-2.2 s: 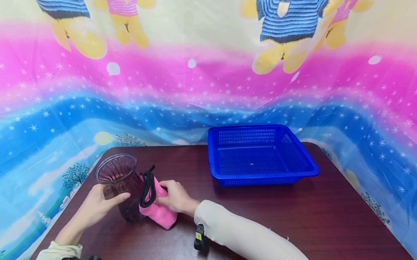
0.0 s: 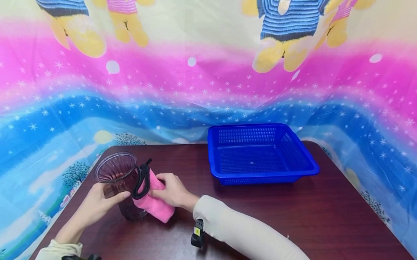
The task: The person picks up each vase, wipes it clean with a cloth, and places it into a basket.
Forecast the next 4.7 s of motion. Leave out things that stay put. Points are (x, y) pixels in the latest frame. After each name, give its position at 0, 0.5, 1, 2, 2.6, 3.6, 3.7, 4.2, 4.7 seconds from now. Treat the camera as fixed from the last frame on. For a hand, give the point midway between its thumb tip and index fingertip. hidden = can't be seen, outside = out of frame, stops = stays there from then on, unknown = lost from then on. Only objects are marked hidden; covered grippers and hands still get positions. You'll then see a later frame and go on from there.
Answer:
pink cloth with black trim: (151, 196) (147, 190) (146, 188) (150, 195) (154, 200) (157, 203) stops
right hand: (151, 189) (147, 182) (144, 178) (150, 188) (153, 193) (155, 197) (156, 198) (159, 199) (159, 199)

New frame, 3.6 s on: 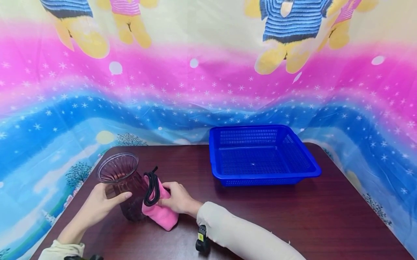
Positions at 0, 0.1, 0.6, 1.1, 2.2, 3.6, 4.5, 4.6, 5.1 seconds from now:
pink cloth with black trim: (158, 204) (159, 204) (160, 204) (160, 204) (159, 204) (159, 204) (157, 204) (156, 202) (154, 196)
right hand: (157, 198) (158, 198) (160, 200) (161, 200) (160, 200) (160, 199) (157, 197) (157, 195) (154, 187)

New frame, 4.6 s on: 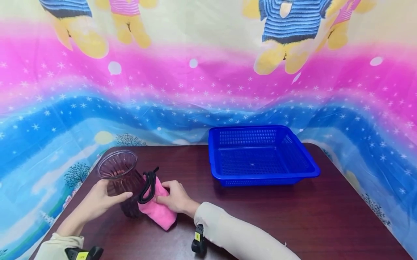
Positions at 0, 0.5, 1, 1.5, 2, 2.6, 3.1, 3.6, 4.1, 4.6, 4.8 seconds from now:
pink cloth with black trim: (155, 203) (153, 197) (147, 188) (146, 187) (150, 192) (155, 198) (157, 200) (158, 201) (157, 200) (153, 196) (150, 194)
right hand: (156, 196) (153, 188) (146, 179) (145, 178) (149, 185) (156, 194) (157, 196) (157, 197) (155, 195) (152, 191) (150, 188)

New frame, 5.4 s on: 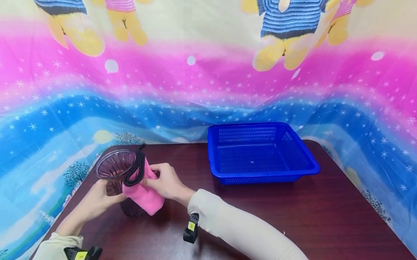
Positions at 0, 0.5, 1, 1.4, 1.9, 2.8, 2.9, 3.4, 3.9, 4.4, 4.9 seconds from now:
pink cloth with black trim: (143, 186) (143, 187) (149, 193) (154, 197) (156, 200) (153, 198) (152, 196) (147, 190) (142, 186) (145, 188) (151, 194)
right hand: (143, 179) (143, 180) (150, 189) (155, 194) (156, 195) (152, 193) (151, 192) (146, 184) (142, 179) (145, 184) (151, 191)

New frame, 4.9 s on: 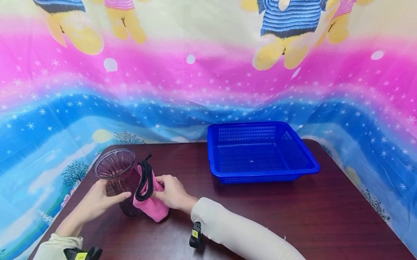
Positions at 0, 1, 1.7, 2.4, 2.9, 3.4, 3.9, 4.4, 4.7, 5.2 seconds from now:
pink cloth with black trim: (150, 194) (154, 199) (153, 198) (146, 190) (141, 184) (143, 187) (147, 192) (151, 196) stops
right hand: (150, 190) (154, 196) (152, 195) (146, 184) (141, 179) (141, 181) (146, 186) (152, 193) stops

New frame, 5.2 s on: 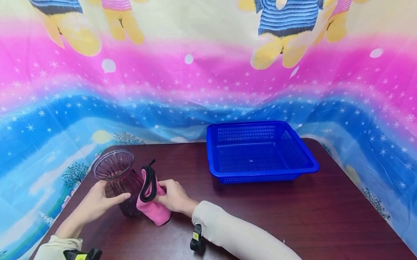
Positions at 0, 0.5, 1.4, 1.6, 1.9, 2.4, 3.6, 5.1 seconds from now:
pink cloth with black trim: (152, 199) (150, 196) (140, 185) (139, 185) (140, 186) (145, 191) (151, 197) (144, 189)
right hand: (152, 195) (150, 193) (141, 181) (140, 180) (140, 181) (145, 188) (152, 195) (145, 186)

